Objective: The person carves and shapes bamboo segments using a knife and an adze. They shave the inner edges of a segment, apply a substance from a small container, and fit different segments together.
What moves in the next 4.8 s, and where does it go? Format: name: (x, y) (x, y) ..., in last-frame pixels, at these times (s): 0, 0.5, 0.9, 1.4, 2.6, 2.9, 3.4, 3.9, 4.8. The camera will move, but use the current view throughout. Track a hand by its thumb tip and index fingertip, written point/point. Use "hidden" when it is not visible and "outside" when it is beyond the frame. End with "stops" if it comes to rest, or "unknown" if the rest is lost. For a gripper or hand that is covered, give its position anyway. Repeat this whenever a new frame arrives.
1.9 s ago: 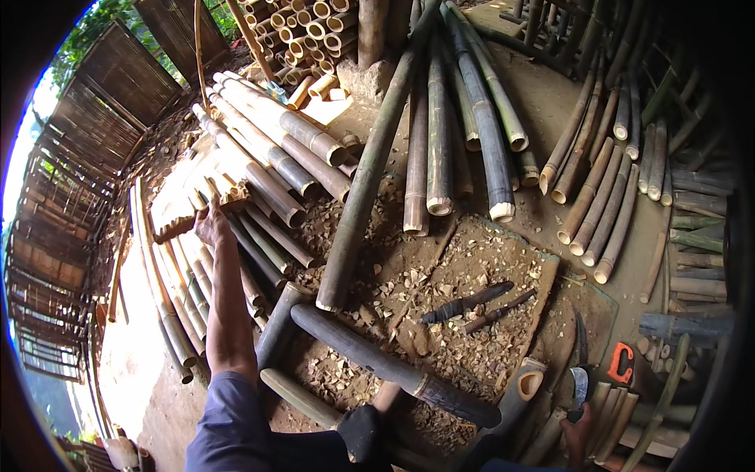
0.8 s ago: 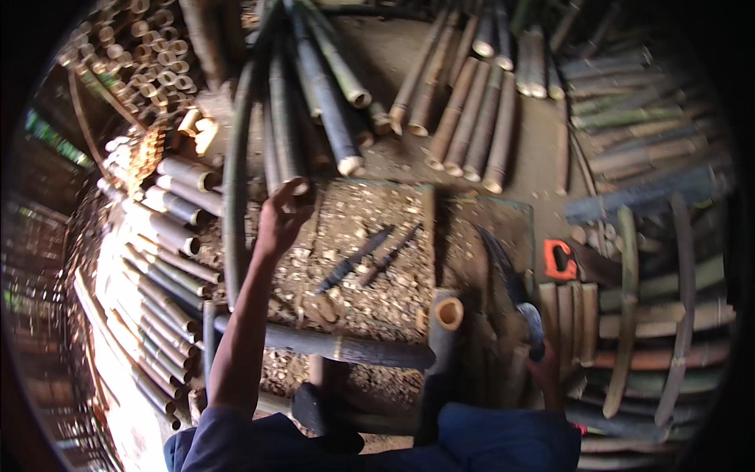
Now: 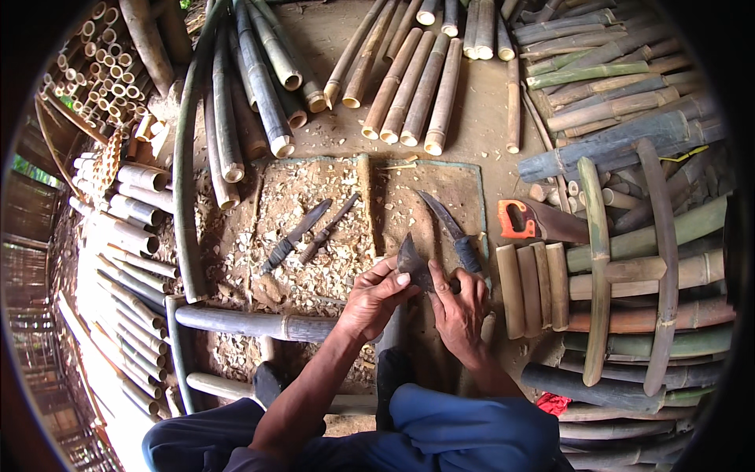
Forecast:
broad curved carving knife with black-wrapped wooden handle: (429, 278) (409, 292) (418, 296) (422, 296) (449, 283) (419, 235) (433, 313) (369, 342) (391, 344)
left hand: (395, 270)/(407, 261) (373, 260)/(376, 265) (344, 252)/(356, 258) (388, 270)/(393, 273) (443, 294)/(467, 254) (421, 258)/(382, 218) (441, 328)/(455, 275) (362, 384)/(349, 339) (384, 376)/(371, 362)
right hand: (436, 295)/(432, 263) (422, 306)/(407, 279) (430, 310)/(415, 282) (433, 308)/(421, 281) (441, 295)/(437, 279) (415, 257)/(415, 255) (433, 318)/(431, 304) (383, 317)/(369, 329) (391, 310)/(387, 326)

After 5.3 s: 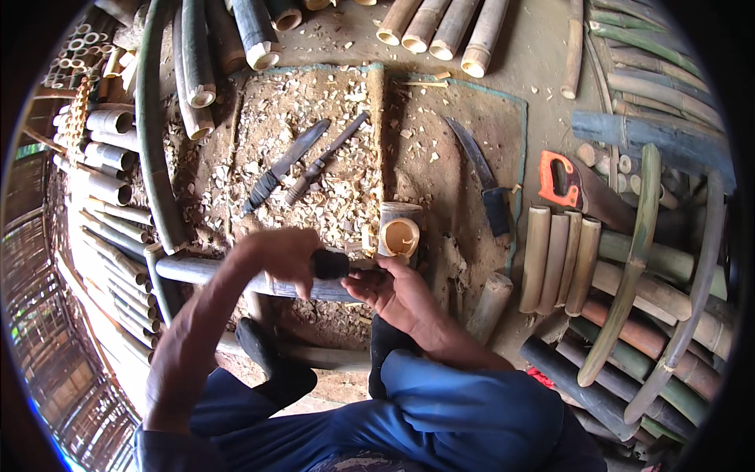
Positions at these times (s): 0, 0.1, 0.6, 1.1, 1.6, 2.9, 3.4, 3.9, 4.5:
broad curved carving knife with black-wrapped wooden handle: (340, 264) (352, 283) (356, 266) (403, 302) (355, 286) (357, 252) (345, 266) (347, 268) (391, 298)
left hand: (307, 297)/(310, 278) (334, 324)/(332, 307) (314, 282)/(316, 270) (392, 336)/(377, 322) (339, 328)/(334, 318) (334, 273)/(324, 266) (330, 289)/(324, 276) (328, 285)/(321, 278) (366, 333)/(370, 321)
right hand: (381, 256)/(361, 262) (384, 261)/(368, 274) (389, 262)/(367, 267) (408, 265)/(399, 278) (389, 262)/(373, 272) (389, 230)/(376, 234) (375, 240)/(362, 243) (371, 241)/(360, 246) (390, 283)/(378, 281)

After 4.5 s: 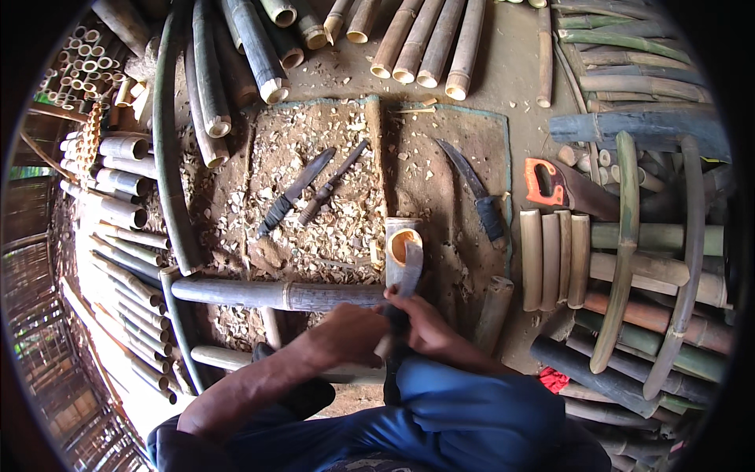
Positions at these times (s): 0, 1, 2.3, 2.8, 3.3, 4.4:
broad curved carving knife with black-wrapped wooden handle: (399, 304) (453, 240) (437, 200) (466, 260) (456, 262) (433, 297)
left hand: (378, 338)/(380, 327) (449, 260)/(464, 215) (428, 227)/(406, 164) (475, 275)/(477, 203) (470, 274)/(466, 215) (437, 310)/(464, 282)
right hand: (396, 292)/(385, 292) (446, 237)/(447, 229) (418, 212)/(418, 211) (474, 266)/(463, 249) (460, 263)/(451, 247) (405, 279)/(406, 267)

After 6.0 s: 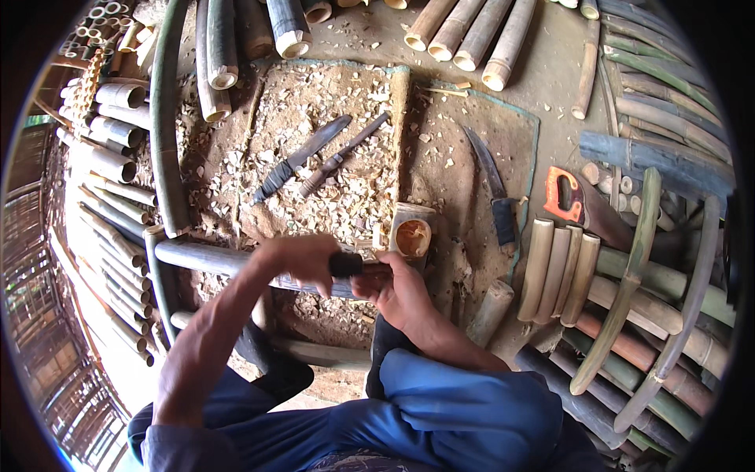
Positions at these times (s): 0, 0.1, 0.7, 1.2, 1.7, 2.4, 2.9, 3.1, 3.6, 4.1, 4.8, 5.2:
broad curved carving knife with black-wrapped wooden handle: (353, 264) (388, 302) (355, 254) (404, 299) (394, 297) (354, 248) (354, 267) (360, 243) (351, 261) (367, 246) (396, 291) (469, 260)
left hand: (327, 300)/(330, 283) (383, 333)/(372, 314) (317, 284)/(324, 262) (401, 330)/(384, 315) (391, 336)/(378, 324) (327, 262)/(322, 250) (341, 294)/(328, 279) (334, 257)/(322, 249) (330, 270)/(325, 261) (346, 259)/(340, 247) (377, 324)/(376, 302) (470, 277)/(508, 254)
right hand: (380, 254)/(365, 265) (399, 270)/(391, 286) (388, 253)/(366, 259) (412, 271)/(405, 285) (405, 267)/(395, 283) (382, 237)/(368, 237) (369, 245)/(360, 251) (383, 231)/(369, 233) (371, 239)/(362, 240) (386, 233)/(374, 234) (404, 273)/(389, 271) (470, 262)/(475, 243)

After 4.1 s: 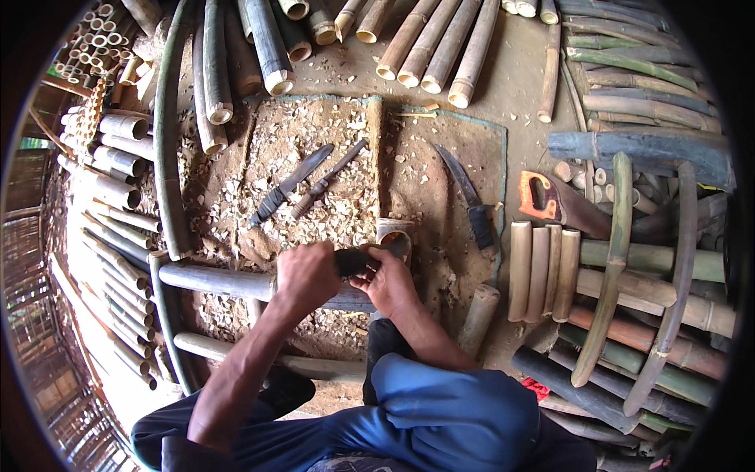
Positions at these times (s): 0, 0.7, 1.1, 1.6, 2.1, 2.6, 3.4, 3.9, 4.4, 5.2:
broad curved carving knife with black-wrapped wooden handle: (356, 260) (384, 298) (453, 268) (441, 227) (452, 238) (440, 239) (436, 288) (432, 296) (405, 302) (362, 303)
left hand: (338, 272)/(331, 261) (368, 329)/(367, 309) (454, 282)/(489, 258) (438, 248)/(438, 193) (449, 250)/(476, 197) (444, 252)/(429, 188) (438, 303)/(464, 264) (433, 307)/(458, 276) (391, 340)/(385, 275) (361, 335)/(358, 317)
right hand: (373, 247)/(362, 249) (391, 282)/(378, 281) (455, 271)/(459, 254) (429, 227)/(431, 225) (451, 232)/(454, 217) (444, 239)/(445, 235) (425, 289)/(427, 282) (412, 296)/(418, 289) (420, 283)/(400, 286) (381, 277)/(371, 296)

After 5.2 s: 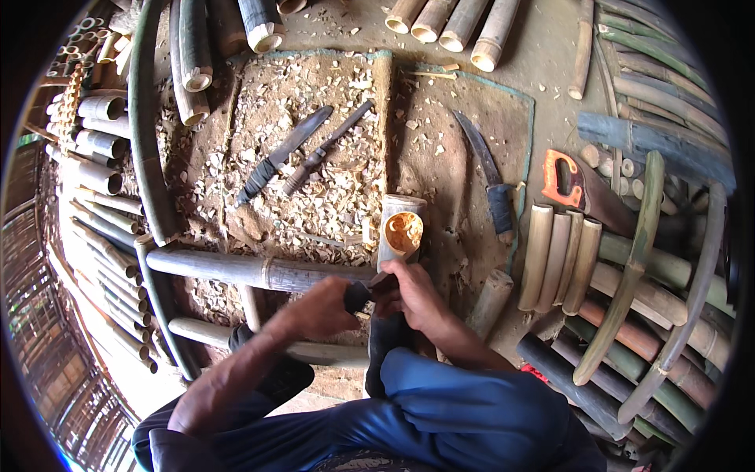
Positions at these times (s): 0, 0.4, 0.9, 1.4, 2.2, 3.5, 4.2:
broad curved carving knife with black-wrapped wooden handle: (365, 290) (383, 301) (396, 241) (456, 279) (469, 256) (430, 288) (431, 287)
left hand: (363, 326)/(360, 304) (390, 333)/(369, 306) (375, 239)/(370, 245) (462, 300)/(505, 275) (466, 272)/(505, 242) (434, 308)/(474, 275) (441, 313)/(480, 267)
right hand: (387, 261)/(375, 282) (395, 261)/(388, 283) (411, 222)/(392, 220) (431, 270)/(437, 252) (464, 234)/(467, 219) (421, 296)/(420, 279) (422, 300)/(421, 281)

